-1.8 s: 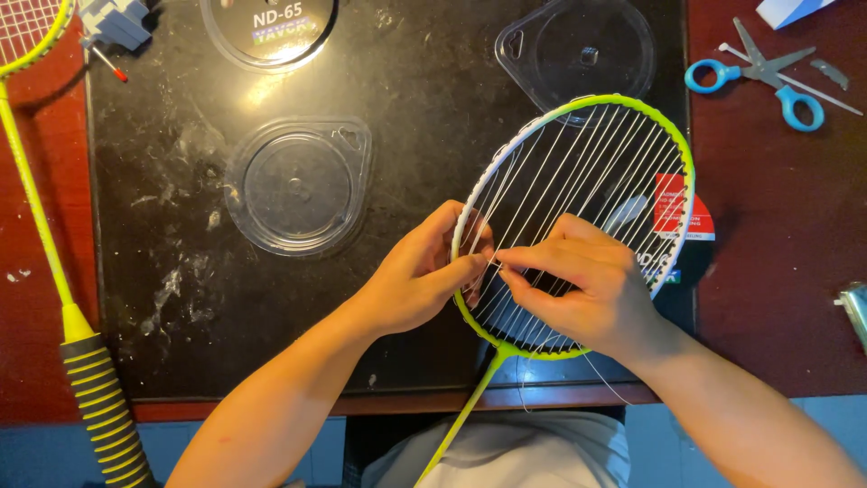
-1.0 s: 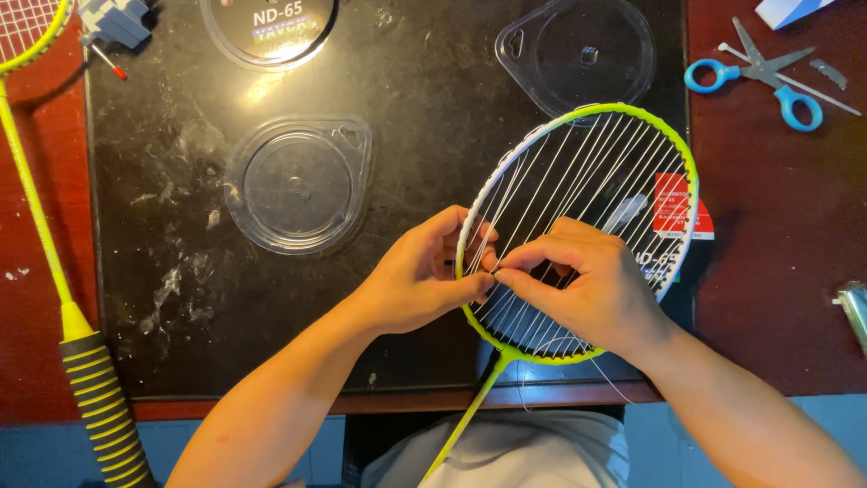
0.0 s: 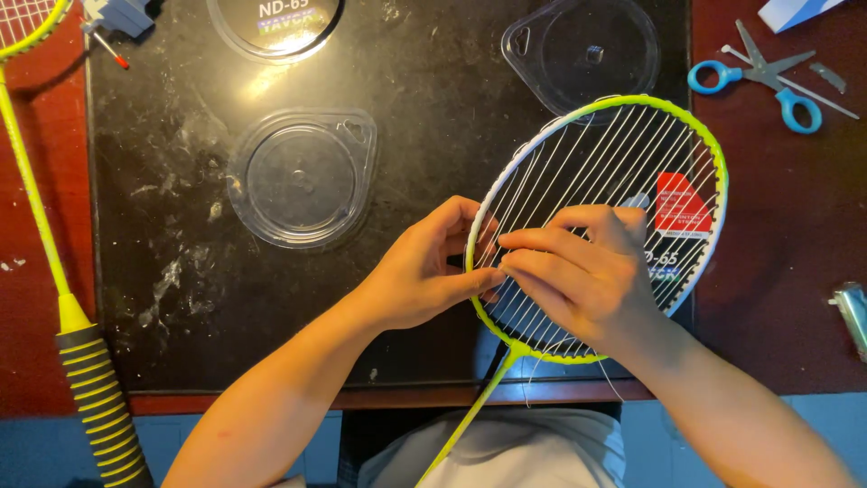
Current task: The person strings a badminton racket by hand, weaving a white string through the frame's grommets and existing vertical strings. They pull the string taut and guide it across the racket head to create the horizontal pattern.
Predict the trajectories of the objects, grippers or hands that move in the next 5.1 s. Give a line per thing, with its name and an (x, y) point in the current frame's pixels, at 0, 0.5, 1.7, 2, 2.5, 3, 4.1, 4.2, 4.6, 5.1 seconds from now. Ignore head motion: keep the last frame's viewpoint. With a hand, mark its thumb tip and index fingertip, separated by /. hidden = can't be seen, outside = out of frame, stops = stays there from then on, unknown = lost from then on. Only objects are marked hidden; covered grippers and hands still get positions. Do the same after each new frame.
left hand: (497, 278)/(496, 234) (497, 280)/(495, 236) (490, 282)/(496, 233) (488, 272)/(485, 220) (485, 282)/(493, 255) (484, 261)/(484, 251) (475, 270)/(492, 255) stops
right hand: (515, 275)/(513, 256) (514, 281)/(513, 259) (507, 279)/(500, 260) (505, 284)/(503, 263) (504, 281)/(510, 263) (501, 282)/(506, 267) (511, 292)/(523, 278) stops

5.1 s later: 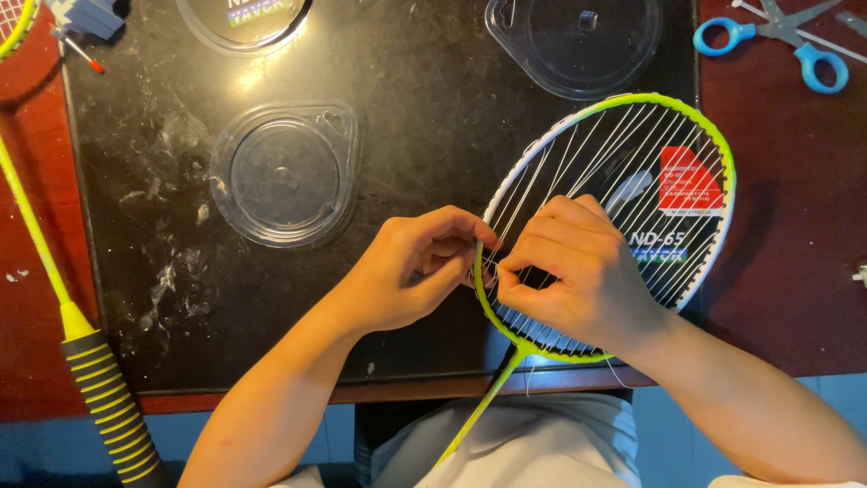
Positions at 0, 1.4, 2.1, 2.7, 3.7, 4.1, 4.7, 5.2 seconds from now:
neon yellow and white badminton racket, partly strung: (599, 233) (602, 229) (609, 213) (603, 220) stops
left hand: (468, 262)/(490, 244) (484, 280)/(478, 236) (469, 255)/(473, 248) (461, 249)/(463, 243) (471, 266)/(473, 243) (470, 279)/(478, 236) stops
right hand: (505, 277)/(519, 273) (496, 277)/(516, 280) (503, 273)/(513, 261) (500, 275)/(501, 250) (504, 268)/(511, 258) (513, 287)/(507, 266) stops

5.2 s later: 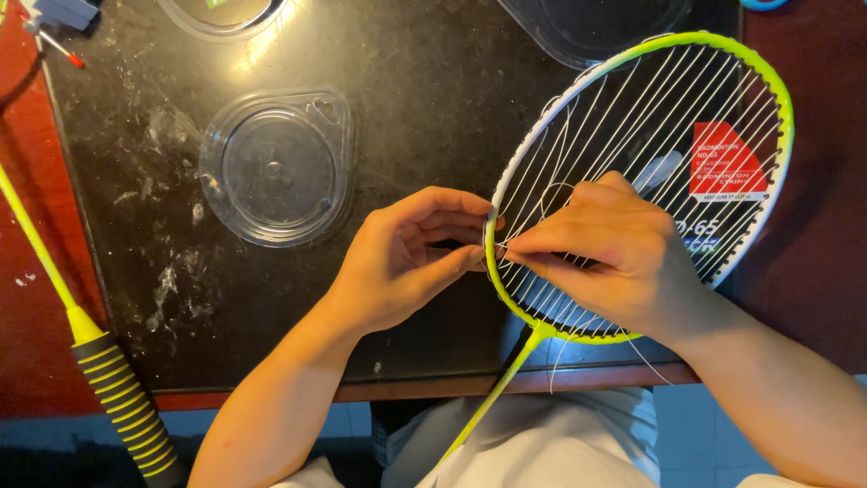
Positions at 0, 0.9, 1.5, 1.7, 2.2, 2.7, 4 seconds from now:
neon yellow and white badminton racket, partly strung: (631, 194) (631, 195) (632, 194) (636, 192) (636, 190) (639, 190) (700, 238)
long white racket string: (504, 245) (504, 247) (500, 245) (503, 242) (504, 243) (503, 239) (515, 221)
left hand: (480, 259)/(487, 212) (477, 259)/(485, 212) (476, 259)/(486, 212) (476, 251)/(486, 209) (476, 250)/(485, 219) (467, 240)/(479, 220) (540, 282)/(501, 215)
right hand: (518, 269)/(518, 251) (516, 269)/(520, 250) (510, 261)/(515, 242) (514, 252)/(524, 233) (520, 261)/(520, 240) (515, 255)/(520, 238) (541, 259)/(544, 243)

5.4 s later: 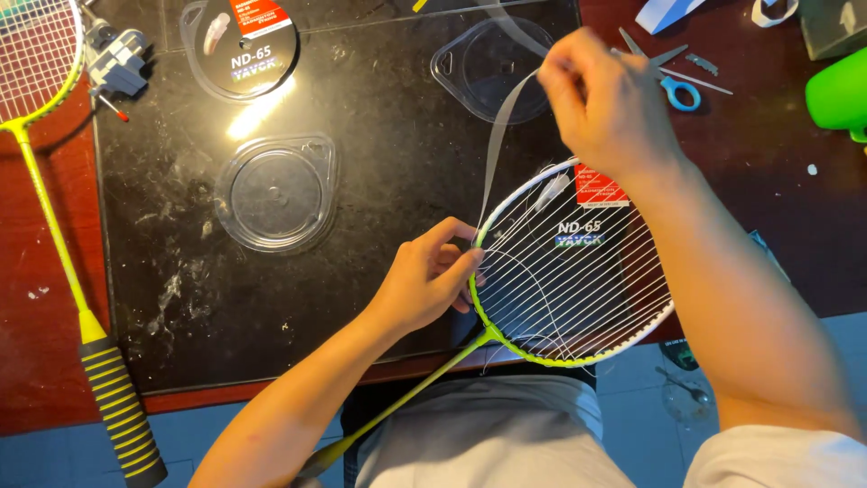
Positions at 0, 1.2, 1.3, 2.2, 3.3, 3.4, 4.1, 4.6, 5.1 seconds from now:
neon yellow and white badminton racket, partly strung: (572, 264) (551, 286) (550, 287) (548, 288) (546, 286) (547, 286) (544, 285) stops
long white racket string: (504, 115) (412, 135) (409, 148) (401, 205) (376, 174) (379, 165) (316, 176) (300, 172) (288, 158)
left hand: (480, 254)/(483, 247) (445, 271)/(454, 255) (445, 267)/(452, 255) (457, 291)/(466, 269) (421, 267)/(420, 261) (386, 237)/(383, 232) (431, 258)/(441, 233) (272, 185)/(272, 173) (438, 268)/(432, 261)
right hand: (544, 73)/(555, 77) (504, 191)/(510, 195) (503, 193)/(509, 193) (499, 184)/(504, 163) (498, 194)/(497, 171) (499, 195)/(500, 169) (497, 187)/(507, 167) (501, 188)/(496, 166) (497, 190)/(496, 181)

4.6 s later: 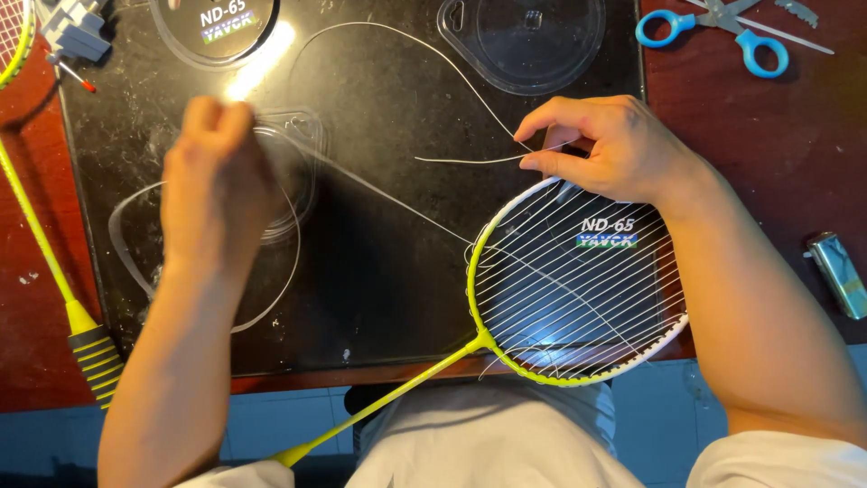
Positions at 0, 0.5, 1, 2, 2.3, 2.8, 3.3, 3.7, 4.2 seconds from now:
neon yellow and white badminton racket, partly strung: (573, 281) (566, 281) (558, 283) (555, 281) (554, 280) stops
long white racket string: (298, 146) (287, 130) (223, 122) (222, 165) (224, 164) (222, 158) (222, 177) (225, 178) (275, 265)
left hand: (271, 160)/(268, 147) (453, 255)/(446, 247) (324, 181)/(324, 167) (431, 241)/(422, 233) (441, 242)/(436, 229) (330, 203)/(325, 195) (441, 241)/(439, 226) (437, 233)/(429, 227) (418, 259)/(415, 250)
right hand: (528, 165)/(524, 139) (523, 169)/(523, 157) (515, 207)/(502, 188) (508, 204)/(501, 189) (504, 205)/(500, 188) (514, 198)/(507, 184) (504, 197)/(501, 183) stops

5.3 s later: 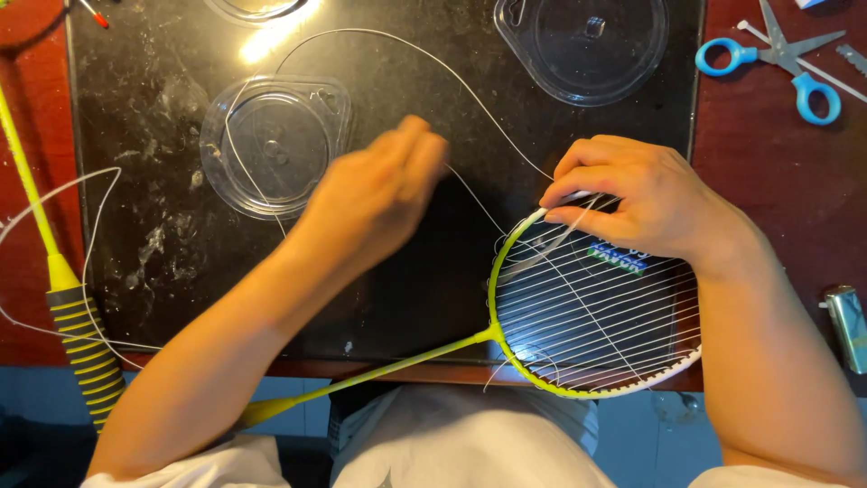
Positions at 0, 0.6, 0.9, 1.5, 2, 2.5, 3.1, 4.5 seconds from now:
long white racket string: (278, 75) (275, 140) (270, 141) (291, 121) (342, 67) (323, 58) (321, 127) (360, 142)
left hand: (423, 172)/(424, 161) (481, 246)/(484, 234) (485, 231)/(482, 219) (385, 185)/(389, 165) (497, 241)/(503, 220) (375, 71)/(384, 81) (486, 257)/(488, 240) (468, 170)/(465, 181)
right hand: (555, 219)/(550, 202) (558, 227)/(540, 199) (547, 233)/(534, 211) (549, 216)/(545, 216) (547, 231)/(534, 217) (573, 174)/(561, 195) (584, 163)/(564, 188) (546, 228)/(538, 204)

